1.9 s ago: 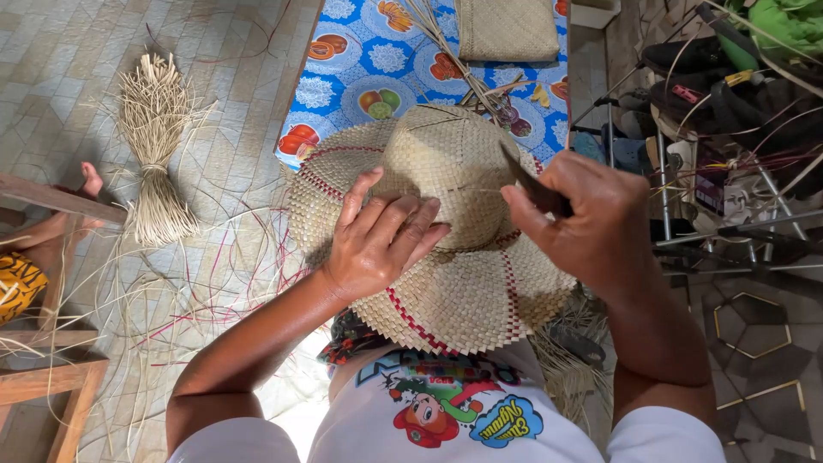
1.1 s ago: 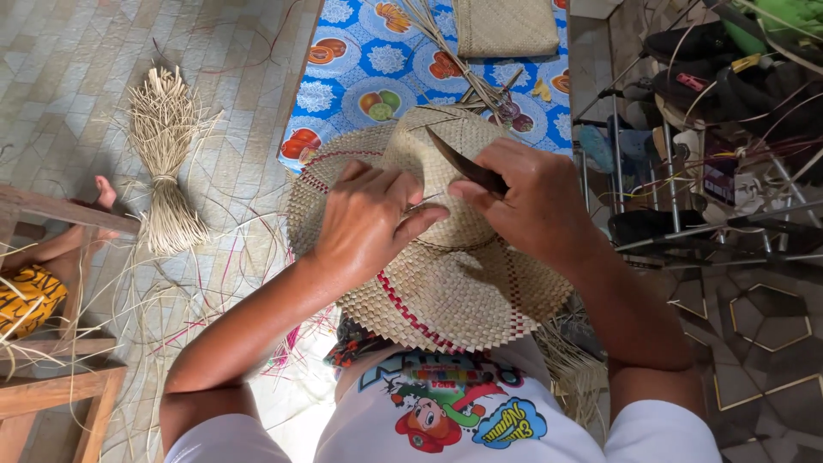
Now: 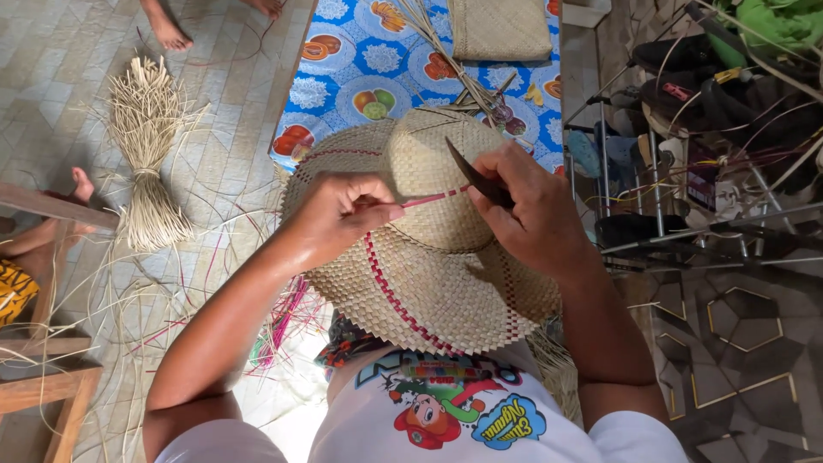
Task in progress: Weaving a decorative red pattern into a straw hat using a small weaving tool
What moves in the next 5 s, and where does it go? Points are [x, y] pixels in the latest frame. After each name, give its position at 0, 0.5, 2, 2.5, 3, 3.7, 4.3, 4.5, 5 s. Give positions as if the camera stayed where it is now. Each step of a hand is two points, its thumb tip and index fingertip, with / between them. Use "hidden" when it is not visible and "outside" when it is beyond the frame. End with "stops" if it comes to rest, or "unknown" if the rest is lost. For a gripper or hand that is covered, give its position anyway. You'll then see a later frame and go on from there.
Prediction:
dark pointed weaving tool: [476, 175] [480, 173] [493, 170] [499, 166] [510, 173] [514, 169] [562, 159] [556, 163] [525, 189]
long red straw strip: [422, 199] [353, 205] [447, 195] [368, 219] [433, 195] [424, 194] [425, 181] [423, 183] [419, 186]
left hand: [392, 211]/[395, 215] [168, 219]/[163, 224] [428, 202]/[425, 201] [276, 248]/[279, 246] [420, 205]/[417, 206] [432, 207]/[430, 206] [443, 196]/[441, 200] [435, 195]/[435, 204] [428, 194]/[429, 207]
right hand: [471, 181]/[474, 180] [479, 193]/[477, 180] [484, 181]/[479, 179] [486, 188]/[482, 184] [498, 175]/[481, 173] [499, 172]/[482, 172] [557, 189]/[531, 196] [553, 193]/[529, 200] [534, 202]/[516, 207]

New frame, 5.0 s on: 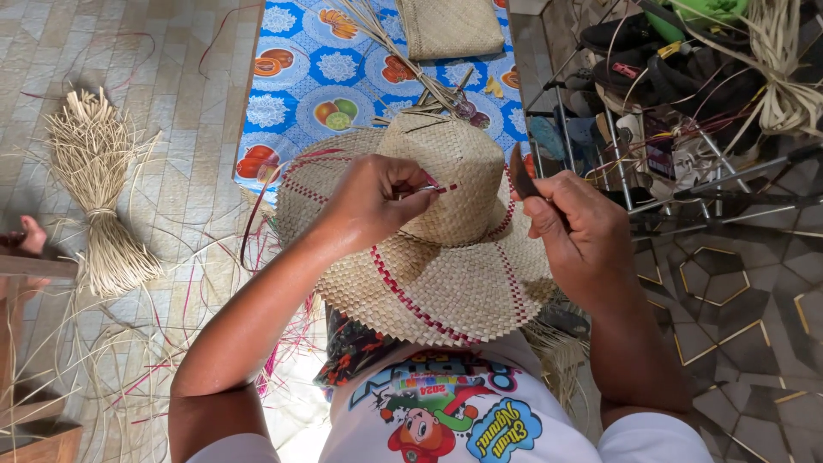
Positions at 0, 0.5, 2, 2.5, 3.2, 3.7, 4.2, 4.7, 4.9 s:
dark pointed weaving tool: [525, 180] [478, 202] [471, 206] [645, 62] [565, 184] [571, 209] [554, 208] [549, 208] [554, 199]
long red straw strip: [418, 190] [415, 190] [418, 145] [478, 129] [493, 180] [504, 190] stops
left hand: [427, 197]/[430, 209] [422, 196]/[422, 203] [431, 207]/[417, 182] [375, 146]/[369, 159] [443, 180]/[431, 203] [422, 206]/[425, 196] [417, 216]/[429, 195] stops
right hand: [536, 191]/[517, 199] [500, 220]/[480, 193] [506, 215]/[484, 200] [603, 89]/[607, 77] [512, 178]/[519, 182] [524, 189]/[546, 209] [515, 190]/[537, 208] [517, 190]/[543, 207] [518, 188]/[562, 217]

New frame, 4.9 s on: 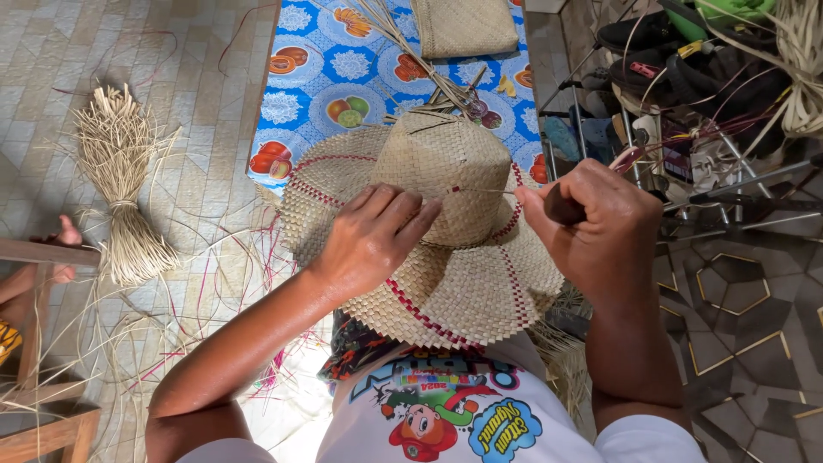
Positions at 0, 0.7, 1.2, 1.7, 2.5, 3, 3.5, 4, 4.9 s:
dark pointed weaving tool: [563, 206] [576, 207] [563, 198] [576, 201] [581, 200] [584, 195] [576, 141] [563, 133] [590, 168]
long red straw strip: [509, 192] [514, 190] [508, 187] [514, 190] [521, 189] [523, 187] [507, 166] [496, 165] [508, 184]
left hand: [421, 218]/[433, 201] [414, 217]/[431, 198] [409, 213]/[427, 196] [407, 212]/[424, 195] [404, 215]/[421, 198] [427, 226]/[447, 206] [428, 214]/[446, 203] [424, 214]/[443, 200] [415, 223]/[431, 219]
right hand: [526, 193]/[570, 224] [531, 189]/[554, 204] [519, 186]/[568, 217] [528, 186]/[551, 201] [537, 186]/[556, 201] [537, 183]/[561, 196] [523, 154]/[534, 166] [506, 154]/[522, 159] [521, 177]/[534, 187]

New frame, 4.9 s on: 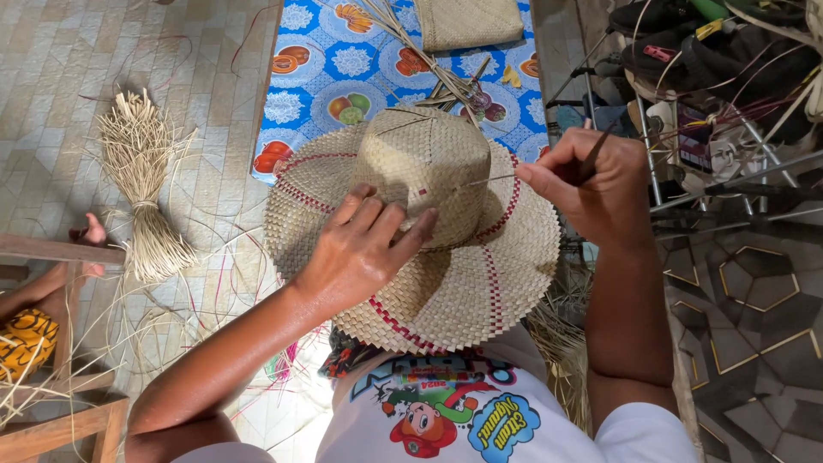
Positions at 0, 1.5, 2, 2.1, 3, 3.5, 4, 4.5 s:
dark pointed weaving tool: [592, 157] [479, 161] [496, 144] [496, 146] [493, 147] [482, 151] [493, 143] [485, 146]
long red straw strip: [505, 176] [429, 210] [416, 217] [358, 247] [418, 215] [421, 214] [392, 233] [433, 198]
left hand: [411, 220]/[426, 215] [358, 246]/[369, 243] [285, 309]/[293, 295] [225, 313]/[238, 310] [365, 253]/[361, 253] [418, 232]/[405, 226] [324, 284]/[323, 285] [430, 218]/[424, 216]
right hand: [519, 169]/[533, 179] [450, 190]/[479, 166] [488, 175]/[493, 167] [488, 177]/[494, 169] [472, 165]/[482, 170] [459, 169]/[479, 167] [480, 174]/[483, 168] [463, 166]/[480, 168]

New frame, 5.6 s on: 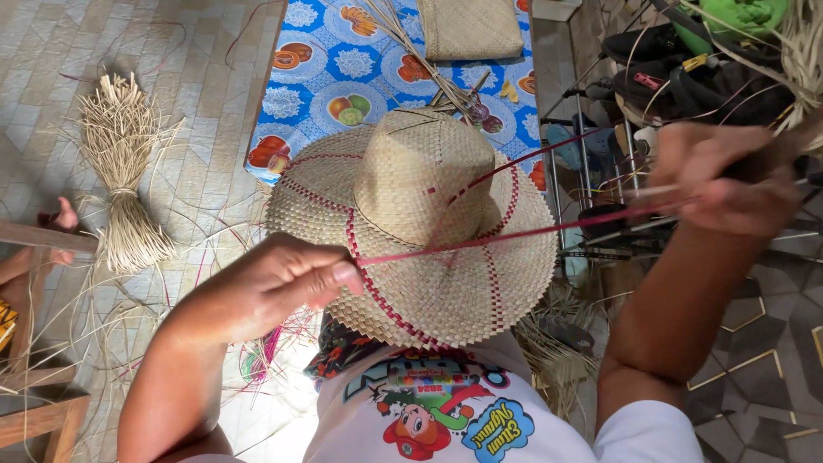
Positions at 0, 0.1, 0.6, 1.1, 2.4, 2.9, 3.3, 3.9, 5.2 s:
dark pointed weaving tool: [766, 157] [794, 145] [611, 202] [593, 204] [571, 177] [566, 151] [477, 184] [470, 181] [459, 269]
long red straw strip: [514, 234] [526, 220] [501, 201] [526, 163] [504, 167] [494, 174] [550, 137] [414, 217] [429, 210]
left hand: [344, 273]/[355, 302] [339, 258]/[352, 287] [433, 221]/[423, 261] [420, 206]/[420, 205] [420, 222]/[433, 208] [427, 224]/[422, 217] [426, 215]/[408, 220] [358, 242]/[368, 235] [414, 226]/[409, 219]
right hand: [716, 196]/[696, 212] [763, 171]/[743, 188] [552, 158]/[552, 153] [527, 188]/[541, 202] [519, 164]/[532, 183] [509, 169]/[525, 174] [456, 192]/[473, 189] [452, 196]/[472, 181] [445, 261]/[448, 202]

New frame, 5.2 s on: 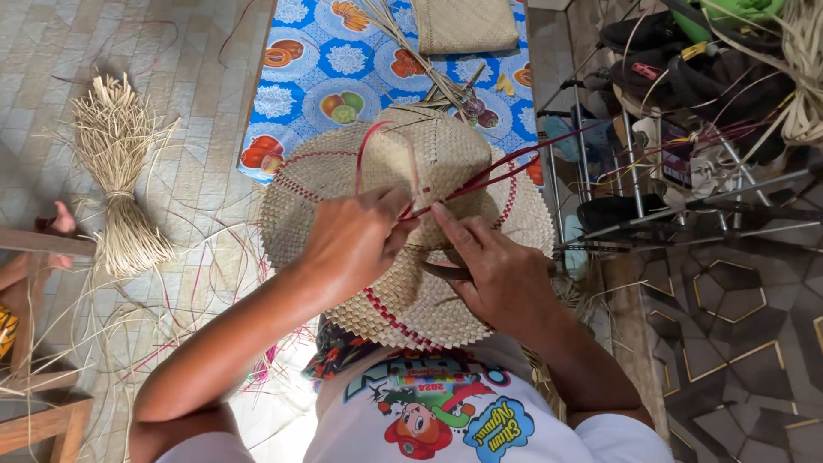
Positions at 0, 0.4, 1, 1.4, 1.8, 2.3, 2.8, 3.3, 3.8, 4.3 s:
long red straw strip: [418, 212] [374, 235] [337, 248] [349, 260] [413, 214] [397, 223] [370, 239] [366, 241] [409, 211] [396, 216]
left hand: [403, 228]/[397, 221] [283, 276]/[285, 278] [204, 313]/[206, 301] [204, 269]/[186, 261] [400, 222]/[400, 221] [369, 237]/[381, 241] [315, 268]/[328, 270] [312, 286]/[316, 287] [398, 222]/[403, 224] [385, 228]/[391, 236]

